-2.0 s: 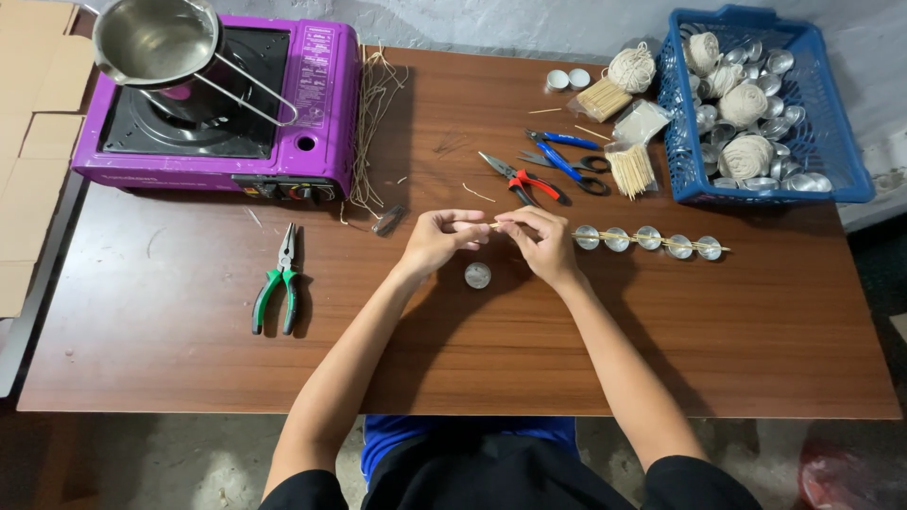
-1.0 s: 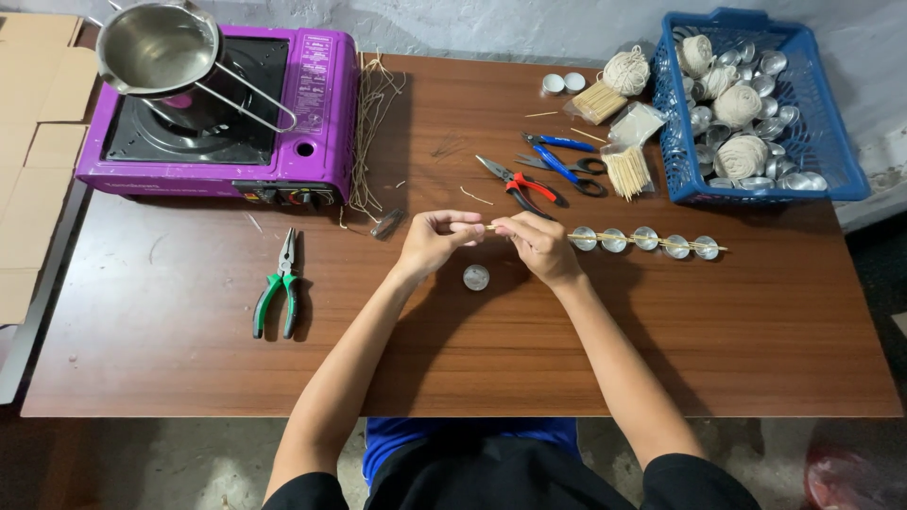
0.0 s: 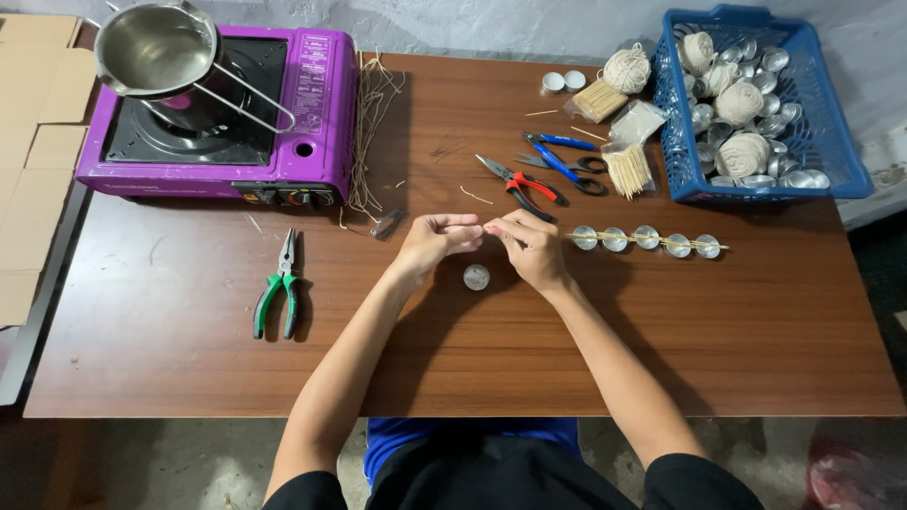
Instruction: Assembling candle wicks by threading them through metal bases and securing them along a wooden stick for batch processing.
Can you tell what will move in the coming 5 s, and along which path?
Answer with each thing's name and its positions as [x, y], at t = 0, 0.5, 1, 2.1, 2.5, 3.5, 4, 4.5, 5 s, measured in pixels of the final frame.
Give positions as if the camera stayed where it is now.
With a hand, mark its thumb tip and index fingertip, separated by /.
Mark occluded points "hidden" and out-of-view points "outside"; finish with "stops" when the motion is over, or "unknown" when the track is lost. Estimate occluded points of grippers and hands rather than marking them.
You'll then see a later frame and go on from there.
pair of wooden toothpicks: [485, 228] [487, 242] [473, 265] [493, 253] [482, 261] [478, 272] stops
left hand: [481, 233]/[477, 219] [471, 246]/[471, 233] [461, 271]/[456, 255] [489, 278]/[478, 253] [478, 271]/[478, 264] [462, 273]/[461, 271] [462, 279]/[462, 271] stops
right hand: [487, 226]/[484, 224] [500, 242]/[496, 241] [487, 268]/[483, 267] [495, 238]/[495, 235] [497, 255]/[498, 252] [491, 277]/[490, 264] stops

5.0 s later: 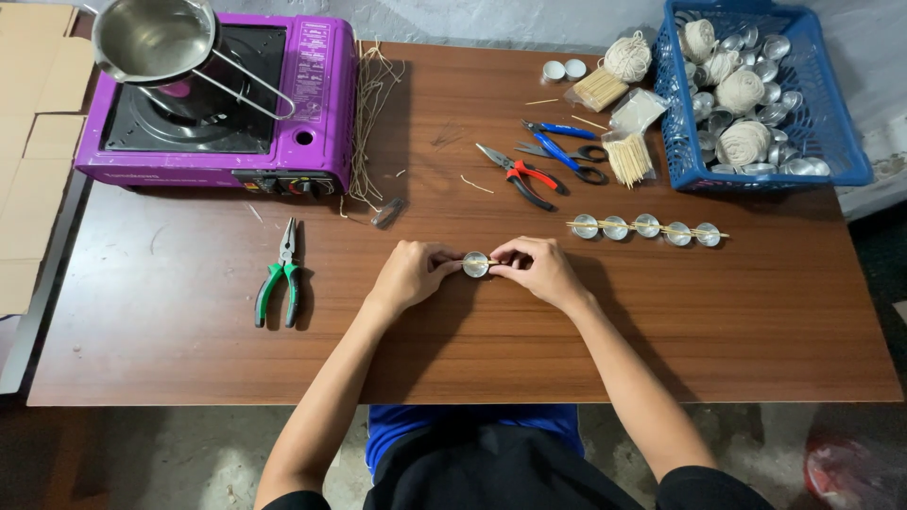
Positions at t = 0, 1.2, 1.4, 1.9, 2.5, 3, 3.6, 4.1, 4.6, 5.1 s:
aluminum tealight cup: [475, 265] [518, 243] [543, 234] [555, 230] stops
pair of wooden toothpicks: [478, 264] [518, 240] [543, 232] [556, 227] stops
left hand: [457, 265]/[457, 258] [447, 256]/[446, 249] [447, 256]/[446, 249] [447, 253]/[448, 245] [448, 251]/[447, 244] [447, 252]/[448, 246] [489, 231]/[479, 223] [498, 221]/[489, 211] [497, 219]/[487, 211] [497, 208]/[493, 213]
right hand: [492, 270]/[492, 257] [519, 260]/[523, 231] [544, 251]/[548, 222] [556, 247]/[557, 220] [557, 246]/[559, 218] [567, 249]/[571, 206] [694, 269]/[734, 217] [701, 267]/[754, 223] [698, 265]/[750, 223] [831, 136]/[843, 116]

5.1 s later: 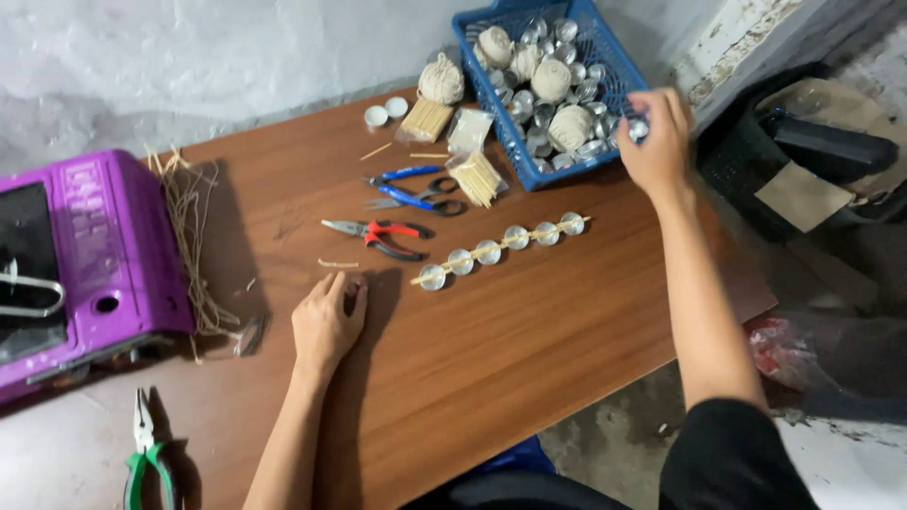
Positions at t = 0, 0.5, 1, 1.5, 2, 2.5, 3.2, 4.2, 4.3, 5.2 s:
aluminum tealight cup: hidden hidden hidden hidden hidden hidden [612, 64] [494, 199] [450, 253] [346, 356]
left hand: [358, 287]/[356, 295] [363, 295]/[358, 292] [360, 285]/[357, 282] [361, 279]/[356, 277] [362, 281]/[357, 279] [362, 280]/[357, 280] [362, 282]/[356, 280] [389, 247]/[384, 236] [384, 247]/[378, 234] [333, 273]/[328, 270]
right hand: [630, 119]/[631, 101] [589, 106]/[585, 77] [588, 71]/[591, 69] [599, 58]/[599, 66] [599, 89]/[607, 93] [595, 85]/[601, 78] [611, 65]/[612, 57] [489, 206]/[474, 182] [447, 262]/[433, 243] [453, 237]/[461, 234]

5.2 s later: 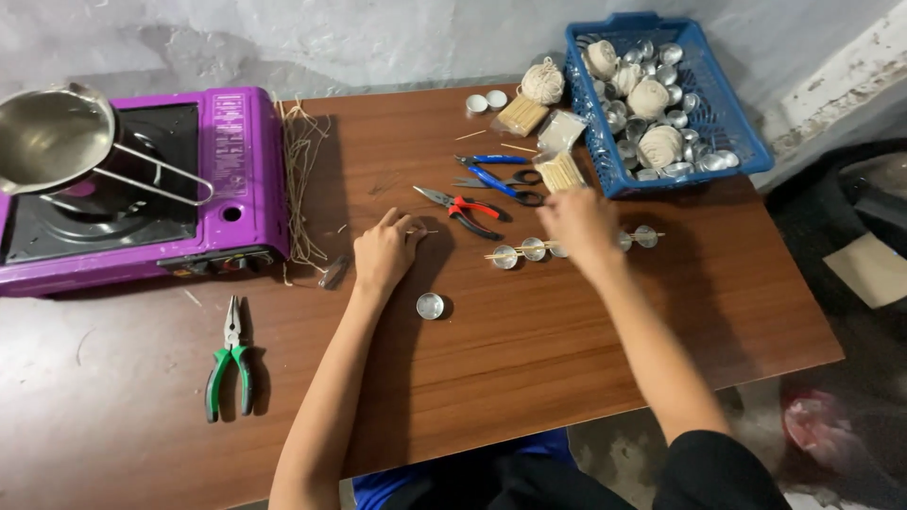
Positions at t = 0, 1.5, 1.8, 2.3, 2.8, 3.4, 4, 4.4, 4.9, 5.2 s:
pair of wooden toothpicks: hidden [499, 236] [455, 260] [423, 278] [427, 284] stops
left hand: [422, 234]/[418, 230] [458, 240]/[456, 219] [443, 252]/[438, 244] [408, 277]/[393, 274] [380, 195]/[369, 176] [413, 198]/[410, 182] [420, 202]/[413, 183] [411, 198]/[413, 185] stops
right hand: [538, 218]/[544, 217] [522, 252]/[519, 257] [472, 268]/[469, 272] [436, 278]/[433, 276] [443, 271]/[443, 265] [422, 190]/[420, 169] [416, 197]/[415, 178] stops

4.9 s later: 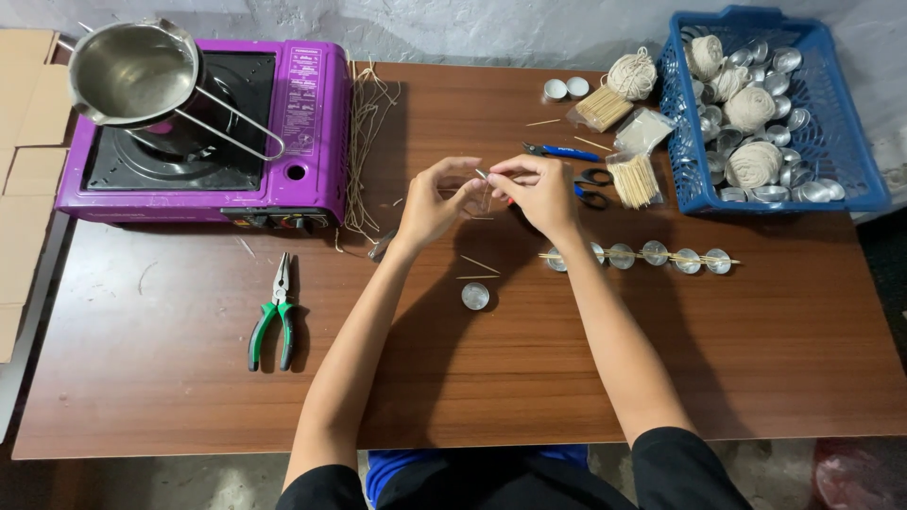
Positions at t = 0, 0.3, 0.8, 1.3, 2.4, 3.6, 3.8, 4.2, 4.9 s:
blue-handled wire cutters: [557, 152] [557, 152] [557, 152] [557, 152] [557, 152] [551, 157] [552, 158] [537, 171] [528, 170]
left hand: [481, 178]/[482, 161] [479, 184]/[478, 167] [486, 191]/[484, 174] [486, 196]/[486, 181] [490, 186]/[488, 171] [477, 170]/[471, 161] stops
right hand: [492, 177]/[492, 168] [493, 183]/[490, 169] [491, 184]/[491, 174] [494, 185]/[491, 181] [501, 165]/[500, 165] [550, 178]/[568, 147] [553, 179]/[573, 145] [541, 195]/[543, 160] [532, 188]/[534, 167]

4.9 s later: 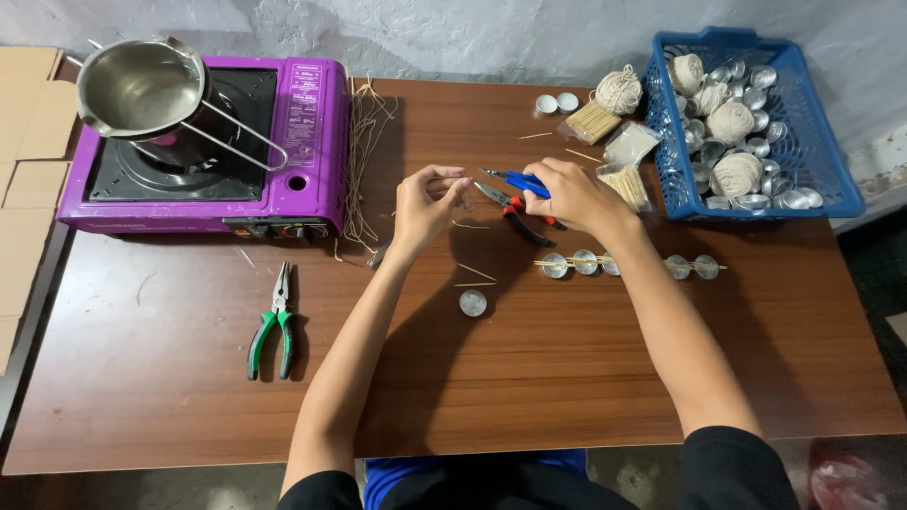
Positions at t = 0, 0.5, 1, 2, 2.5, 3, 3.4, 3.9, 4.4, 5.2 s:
pair of wooden toothpicks: [475, 279] [475, 279] [475, 279] [475, 279] [475, 279] [475, 279] [475, 279] [475, 279] [477, 267] [482, 251]
blue-handled wire cutters: [522, 180] [524, 179] [526, 182] [531, 188] [553, 174] [560, 169] [546, 169] [554, 177] stops
small thin metal wire pieces: [469, 177] [459, 179] [461, 180] hidden hidden hidden [449, 208] [455, 231] [453, 231] hidden
left hand: [471, 184]/[466, 173] [462, 184]/[456, 174] [463, 184]/[457, 173] [469, 199]/[469, 179] [493, 213]/[483, 204] [491, 206]/[486, 201] [449, 212]/[447, 205] [457, 233]/[453, 223] [456, 236]/[453, 227] [481, 253]/[478, 244]
right hand: [525, 197]/[527, 177] [523, 194]/[535, 178] [520, 190]/[529, 185] [526, 200]/[546, 180] [547, 188]/[570, 173] [548, 181]/[573, 160] [539, 182]/[554, 159] [480, 285]/[484, 265] [489, 280]/[496, 274] [489, 259]/[488, 243]

